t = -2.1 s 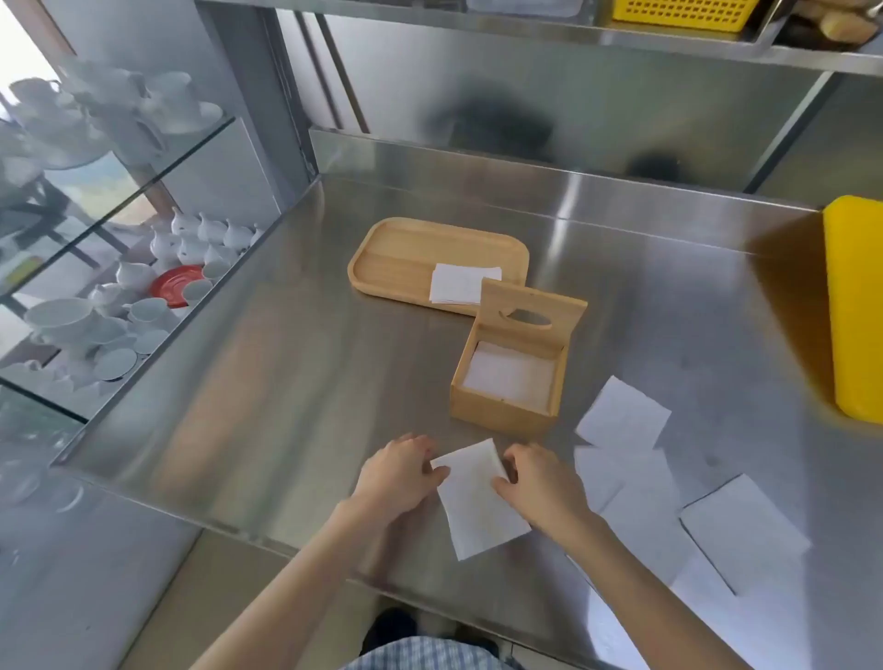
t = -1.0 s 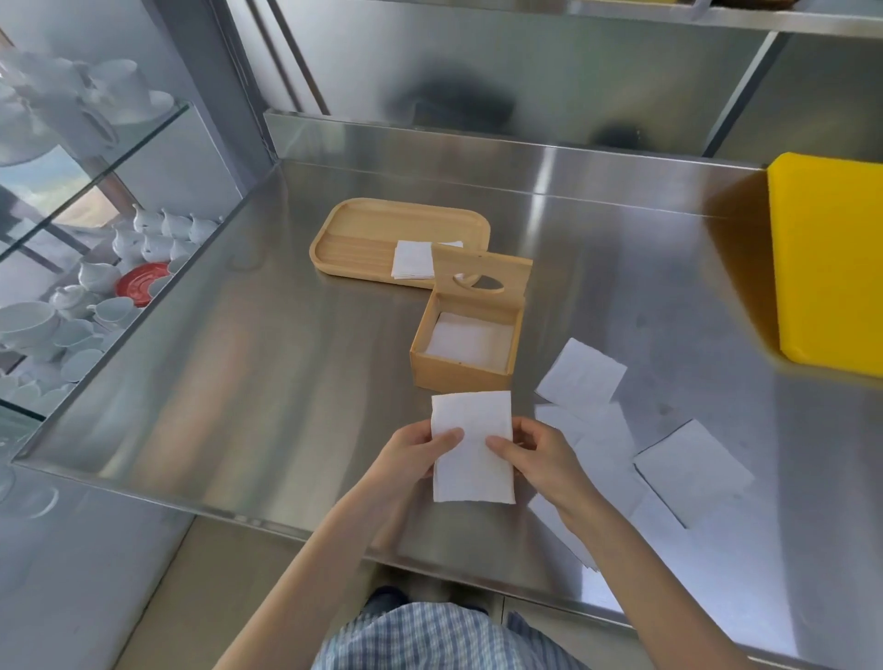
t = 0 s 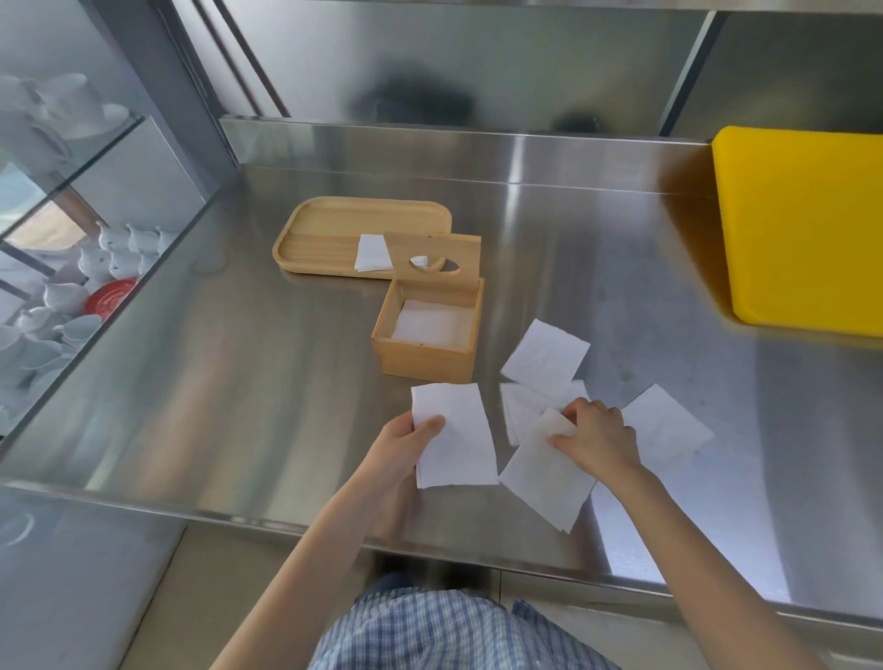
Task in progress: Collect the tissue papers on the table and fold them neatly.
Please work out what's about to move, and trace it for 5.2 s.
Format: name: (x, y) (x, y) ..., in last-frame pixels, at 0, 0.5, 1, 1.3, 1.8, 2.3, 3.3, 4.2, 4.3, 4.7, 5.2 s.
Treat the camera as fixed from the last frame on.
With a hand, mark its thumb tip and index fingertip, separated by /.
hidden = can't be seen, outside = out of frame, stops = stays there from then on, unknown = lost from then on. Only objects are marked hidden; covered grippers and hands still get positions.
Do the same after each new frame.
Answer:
white tissue paper (grows into a stack): (454, 435) (449, 441) (437, 421) (431, 388) (468, 424) (475, 420) (481, 414) (477, 414) stops
white tissue paper: (549, 470) (550, 461) (517, 427) (467, 421) (471, 411) (477, 407) hidden hidden hidden hidden hidden
white tissue paper: (545, 355) (545, 355) (545, 355) (545, 355) (545, 355) (545, 355) (539, 356) (531, 331) (517, 339) (472, 411) (474, 414)
left hand: (440, 413)/(448, 414) (431, 411)/(444, 416) (421, 402)/(437, 412) (438, 394)/(463, 406) (441, 375)/(469, 393) (456, 396)/(474, 411) (463, 394)/(480, 410) (459, 395)/(475, 407) (458, 396)/(476, 407) (448, 392)/(470, 398) (438, 382)/(469, 390)
right hand: (550, 427)/(564, 412) (565, 405)/(563, 405) (520, 393)/(517, 410) (464, 385)/(468, 395) (454, 373)/(453, 376) (458, 369)/(458, 372) (548, 364)/(579, 343) (536, 325)/(527, 318) (526, 329)/(508, 325) (479, 390)/(476, 377) (487, 389)/(488, 381)

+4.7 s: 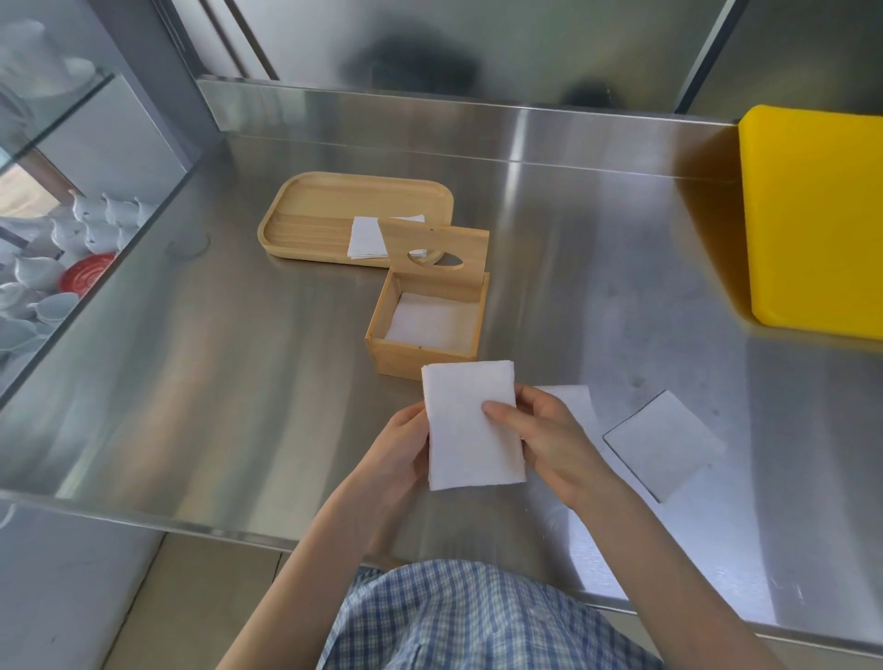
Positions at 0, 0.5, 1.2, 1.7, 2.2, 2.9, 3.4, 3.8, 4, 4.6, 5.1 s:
white tissue paper (grows into a stack): (473, 426) (475, 425) (462, 426) (459, 427) (454, 428) (455, 432) (467, 429) (467, 434) (472, 433) (527, 424) (526, 430)
white tissue paper: (573, 403) (573, 403) (573, 403) (524, 405) (533, 425) (454, 432) (464, 432) (465, 439) hidden hidden hidden
white tissue paper: (664, 443) (664, 443) (664, 443) (664, 443) (664, 443) (664, 443) (664, 443) (664, 443) (664, 443) (649, 445) (642, 443)
left hand: (448, 402)/(472, 410) (436, 391)/(470, 398) (442, 410)/(461, 413) (440, 410)/(456, 415) (436, 410)/(452, 414) (436, 412)/(461, 413) (431, 397)/(464, 405) (447, 422)/(466, 419) (451, 419)/(469, 417) (509, 409)/(527, 410) (508, 413)/(525, 413)
right hand: (482, 402)/(479, 387) (489, 399)/(491, 390) (520, 393)/(518, 380) (523, 404)/(524, 362) (527, 404)/(537, 392) (459, 394)/(455, 384) (468, 396)/(473, 388) (467, 399)/(473, 398) (500, 387)/(498, 404) (646, 420)/(665, 387) (630, 420)/(666, 406)

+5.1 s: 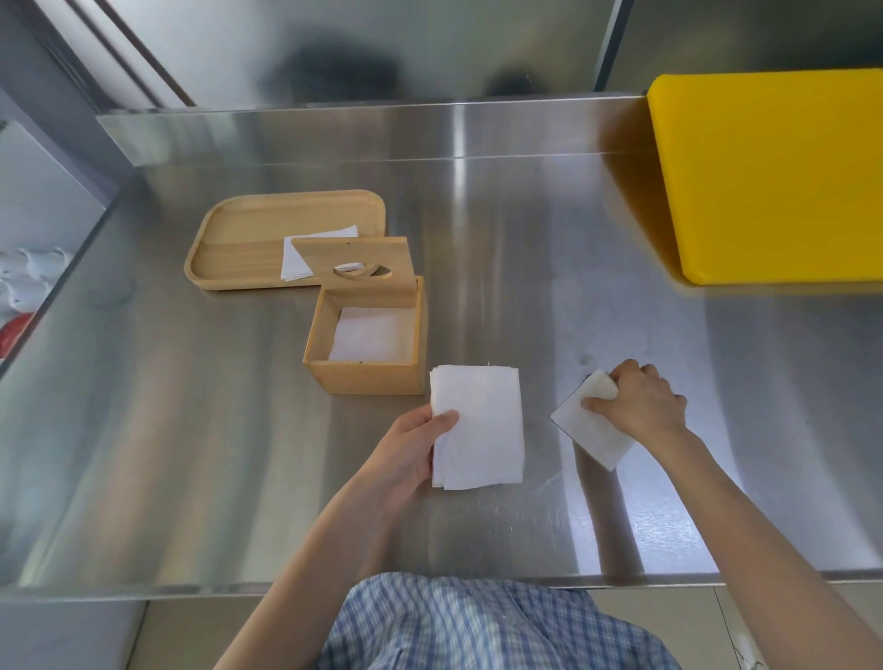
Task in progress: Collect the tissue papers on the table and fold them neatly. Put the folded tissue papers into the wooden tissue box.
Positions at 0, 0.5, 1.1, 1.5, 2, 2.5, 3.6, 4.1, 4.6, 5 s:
white tissue paper (grows into a stack): (477, 427) (458, 429) (415, 430) (375, 441) (397, 438) (361, 438) (325, 391) (354, 341) (366, 325) (372, 333)
white tissue paper: (593, 419) (553, 418) (490, 407) (396, 454) (371, 450) (322, 456) hidden hidden hidden hidden
left hand: (457, 412)/(474, 410) (438, 417)/(455, 413) (389, 418)/(408, 416) (373, 419)/(402, 413) (352, 410)/(390, 414) (333, 433)/(357, 423) (267, 370)/(285, 374) (307, 327)/(306, 339) (328, 307)/(322, 309) (333, 327)/(333, 314)
right hand: (582, 397)/(615, 377) (562, 387)/(565, 383) (479, 371)/(486, 376) (389, 415)/(400, 414) (368, 407)/(368, 402) (359, 371)/(353, 361) (366, 387)/(370, 363) (394, 332)/(404, 322) (401, 310)/(398, 306) (415, 311)/(405, 319)

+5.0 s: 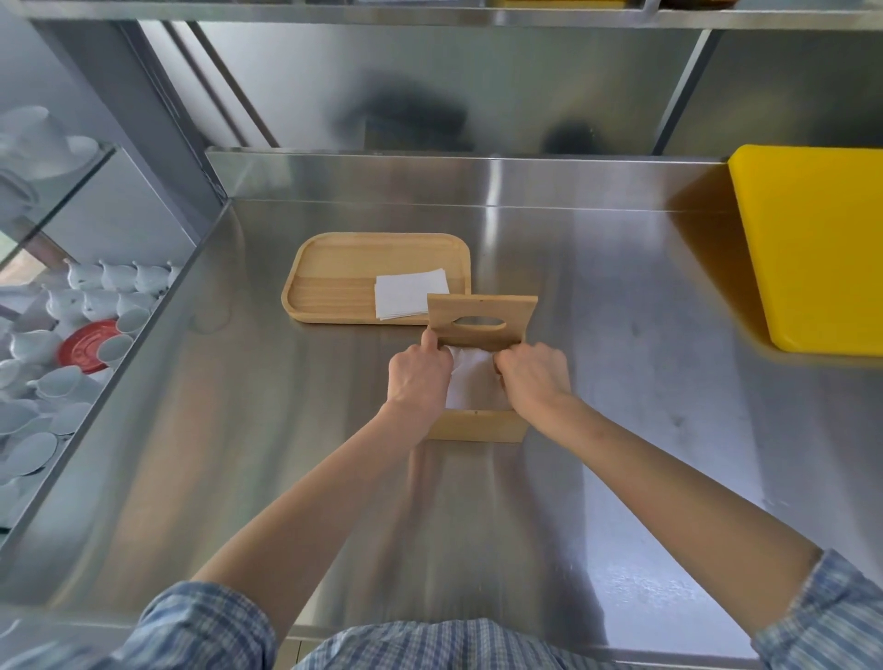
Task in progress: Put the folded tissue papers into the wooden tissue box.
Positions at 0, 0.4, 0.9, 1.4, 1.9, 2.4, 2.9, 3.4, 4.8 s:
white tissue paper (grows into a stack): (472, 380) (472, 381) (473, 370) (493, 367) (506, 368) stops
small stack of folded white tissues: (410, 293) (410, 293) (410, 293) (410, 293) (410, 293) (410, 293) (410, 293) (406, 289) (387, 273)
left hand: (435, 372)/(434, 358) (451, 358)/(441, 340) (473, 387)/(445, 388) (491, 379)/(465, 381) (456, 354)/(470, 354) (376, 326)/(389, 325) (356, 287)/(365, 290) (377, 290)/(365, 293) (364, 281)/(363, 277)
right hand: (519, 363)/(504, 369) (506, 364)/(496, 356) (500, 388)/(489, 395) (523, 385)/(511, 393) (512, 364)/(498, 352) (427, 341)/(414, 329) (394, 317)/(400, 300) (414, 300)/(440, 278) (401, 282)/(430, 239)

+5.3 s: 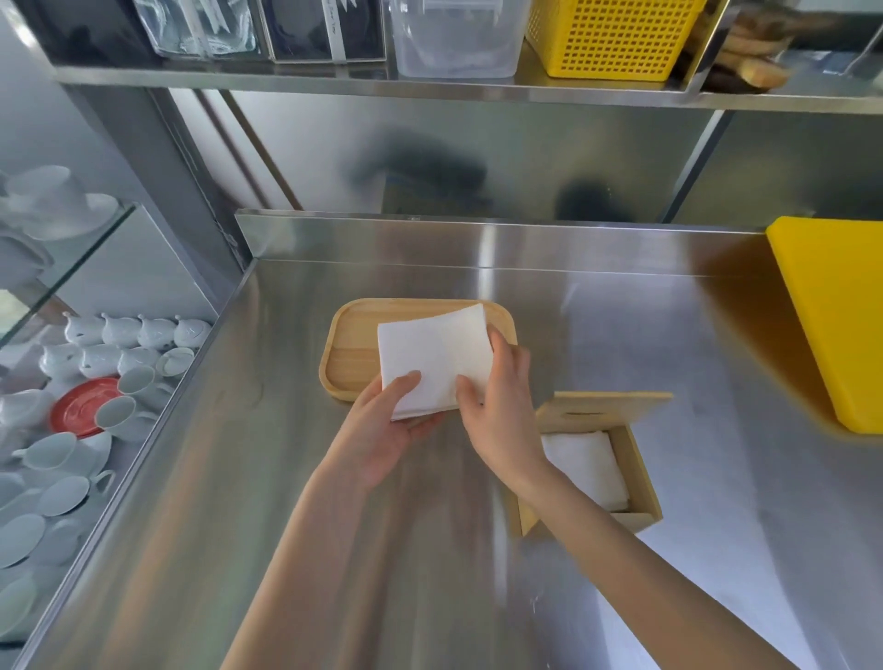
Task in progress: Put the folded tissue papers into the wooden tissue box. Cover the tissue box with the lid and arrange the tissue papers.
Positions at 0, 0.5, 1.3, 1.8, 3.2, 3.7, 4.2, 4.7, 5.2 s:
small stack of folded white tissues: (435, 361) (496, 465) (609, 521) (625, 500) (617, 490) (619, 484) (641, 511) (666, 527) (666, 527)
wooden tissue box lid with oval hole: (599, 410) (599, 410) (599, 410) (599, 410) (599, 410) (599, 410) (599, 410) (600, 413) (599, 448)
left hand: (421, 373)/(434, 357) (467, 466)/(477, 432) (534, 491)/(543, 491) (550, 472)/(540, 465) (540, 469)/(545, 433) (562, 474)/(557, 470) (570, 464)/(574, 441) (561, 409)/(555, 372) (556, 459)/(567, 439)
right hand: (462, 374)/(484, 317) (539, 446)/(529, 423) (632, 493)/(649, 482) (641, 478)/(637, 464) (629, 463)/(606, 442) (610, 475)/(590, 466) (616, 468)/(591, 442) (643, 407)/(645, 373) (647, 463)/(634, 444)

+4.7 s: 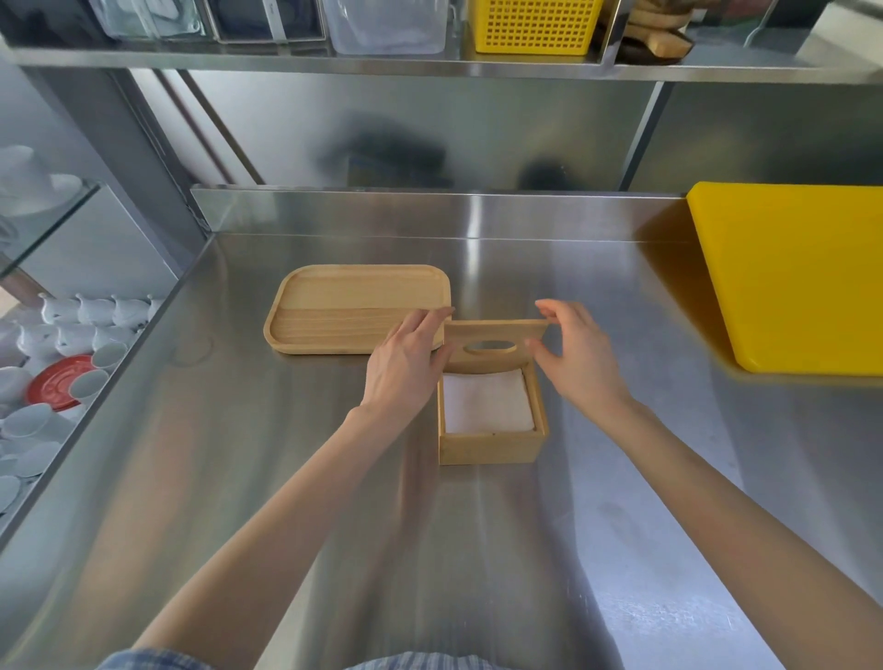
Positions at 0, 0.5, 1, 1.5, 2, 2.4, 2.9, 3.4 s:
wooden tissue box lid with oval hole: (491, 344) (488, 373) (487, 391) stops
left hand: (451, 338)/(449, 308) (445, 380)/(459, 365) (448, 430)/(455, 402) (447, 435)/(452, 407) (449, 396)/(425, 384) (450, 398)/(439, 390) stops
right hand: (526, 336)/(531, 308) (526, 383)/(518, 368) (522, 431)/(513, 403) (524, 439)/(514, 415) (497, 391)/(490, 379) (483, 388)/(478, 384) (480, 381)/(480, 381) (483, 376)/(483, 380)

